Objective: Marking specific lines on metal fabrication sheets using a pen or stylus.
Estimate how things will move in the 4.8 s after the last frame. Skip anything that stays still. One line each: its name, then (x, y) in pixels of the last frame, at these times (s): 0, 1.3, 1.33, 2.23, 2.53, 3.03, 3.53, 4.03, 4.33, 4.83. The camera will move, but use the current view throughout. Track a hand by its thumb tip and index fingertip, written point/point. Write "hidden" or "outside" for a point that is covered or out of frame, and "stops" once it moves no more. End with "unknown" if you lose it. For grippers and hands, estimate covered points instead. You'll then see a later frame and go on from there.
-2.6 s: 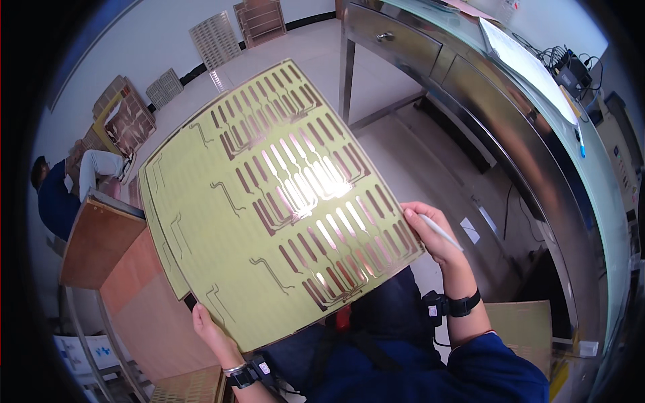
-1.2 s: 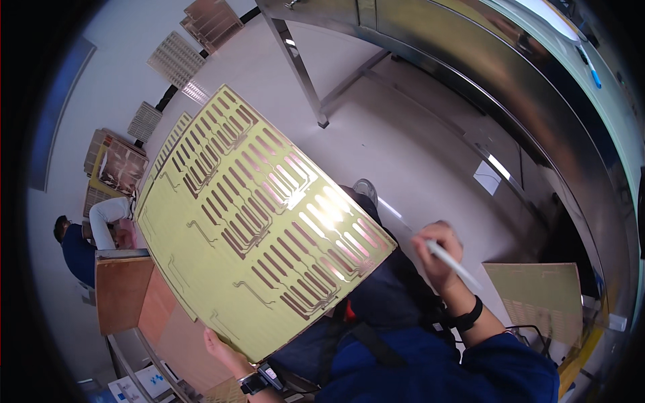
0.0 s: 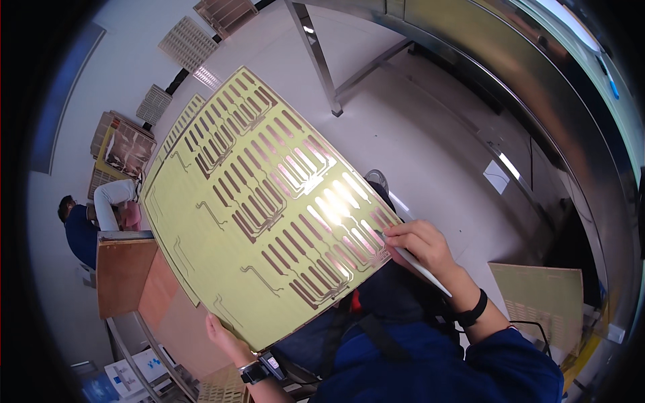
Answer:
green sheet with copper traces: (256, 205) (252, 207) (251, 207) (246, 214) (249, 218) (249, 221) (238, 228) (231, 233) stops
white pen-shaped tool: (416, 264) (419, 256) (420, 256) (431, 245) (428, 245) (406, 291) (411, 283) (318, 328) stops
left hand: (210, 314)/(216, 308) (213, 314)/(218, 307) (213, 314)/(218, 307) (213, 313)/(219, 306) (210, 315)/(219, 303) (210, 316)/(221, 304) (207, 315)/(221, 300) (222, 301)/(224, 291) stops
right hand: (393, 247)/(394, 243) (391, 240)/(394, 236) (391, 239)/(394, 236) (398, 232)/(399, 227) (396, 228)/(397, 223) (377, 290)/(373, 289) (381, 280)/(379, 281) (306, 324)/(291, 324) (303, 322)/(292, 325) (304, 319)/(292, 321)

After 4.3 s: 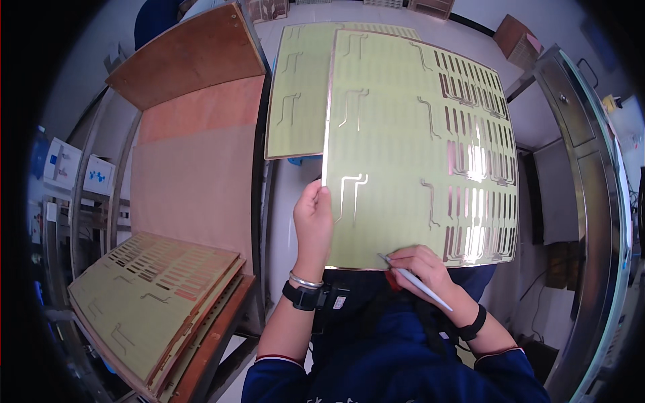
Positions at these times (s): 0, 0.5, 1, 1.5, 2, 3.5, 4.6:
green sheet with copper traces: (430, 146) (428, 144) (430, 132) (432, 139) (453, 147) (441, 149) (440, 141)
white pen-shaped tool: (417, 283) (419, 282) (472, 255) (525, 212) (502, 242) (513, 231) (530, 248)
left hand: (325, 188)/(331, 181) (326, 189)/(334, 182) (320, 190)/(327, 184) (320, 200)/(326, 194) (347, 204)/(351, 202) (317, 214)/(326, 212) (308, 212)/(312, 209)
right hand: (397, 270)/(395, 265) (399, 267)/(398, 262) (449, 236)/(446, 229) (525, 196)/(521, 188) (499, 215)/(503, 201) (522, 198)/(517, 187) (524, 221)/(516, 218)

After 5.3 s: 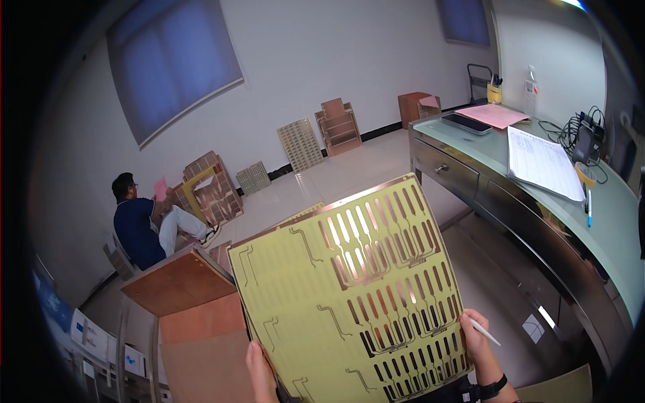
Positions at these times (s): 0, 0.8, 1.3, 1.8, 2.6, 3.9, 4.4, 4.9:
green sheet with copper traces: (353, 307) (358, 329) (352, 326) (351, 325) (352, 329) (358, 261) (332, 272) (355, 311)
white pen-shaped tool: (483, 330) (413, 271) (400, 275) (401, 276) (464, 288) (483, 288) (483, 303) (495, 304)
left hand: (253, 341)/(264, 336) (272, 357)/(283, 358) (270, 361)/(278, 359) (271, 362)/(278, 361) (270, 360)/(281, 364) (234, 377)/(226, 369) (274, 367)/(286, 366) (278, 370)/(287, 370)
right hand: (462, 315)/(455, 316) (398, 262)/(399, 255) (388, 264)/(388, 256) (391, 263)/(390, 256) (450, 274)/(443, 271) (465, 264)/(453, 264) (462, 287)/(452, 278) (489, 291)/(491, 281)

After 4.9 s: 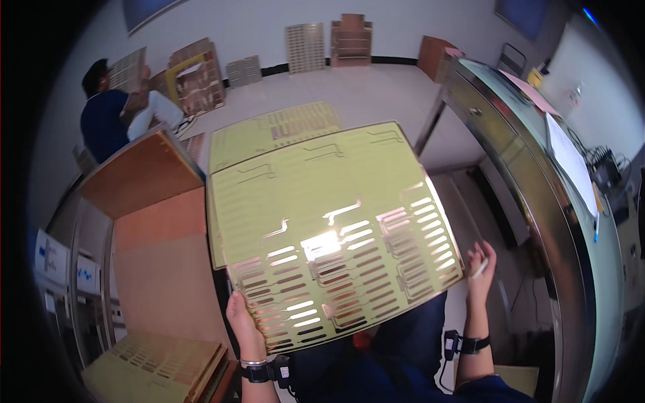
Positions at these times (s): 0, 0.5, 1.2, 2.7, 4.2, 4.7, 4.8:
green sheet with copper traces: (335, 232) (332, 232) (334, 234) (327, 234) (334, 225) (334, 218) (339, 219)
white pen-shaped tool: (480, 269) (445, 288) (433, 297) (473, 277) (476, 226) (479, 234) (482, 236)
left hand: (235, 292)/(245, 293) (228, 295)/(240, 292) (229, 295)/(241, 293) (224, 303)/(249, 290) (229, 296)/(245, 301) (211, 270)/(218, 264) (211, 266)/(217, 259)
right hand: (478, 253)/(481, 244) (439, 279)/(445, 261) (429, 287)/(426, 272) (468, 264)/(465, 253) (460, 205)/(451, 209) (466, 211)/(455, 211) (469, 213)/(459, 212)

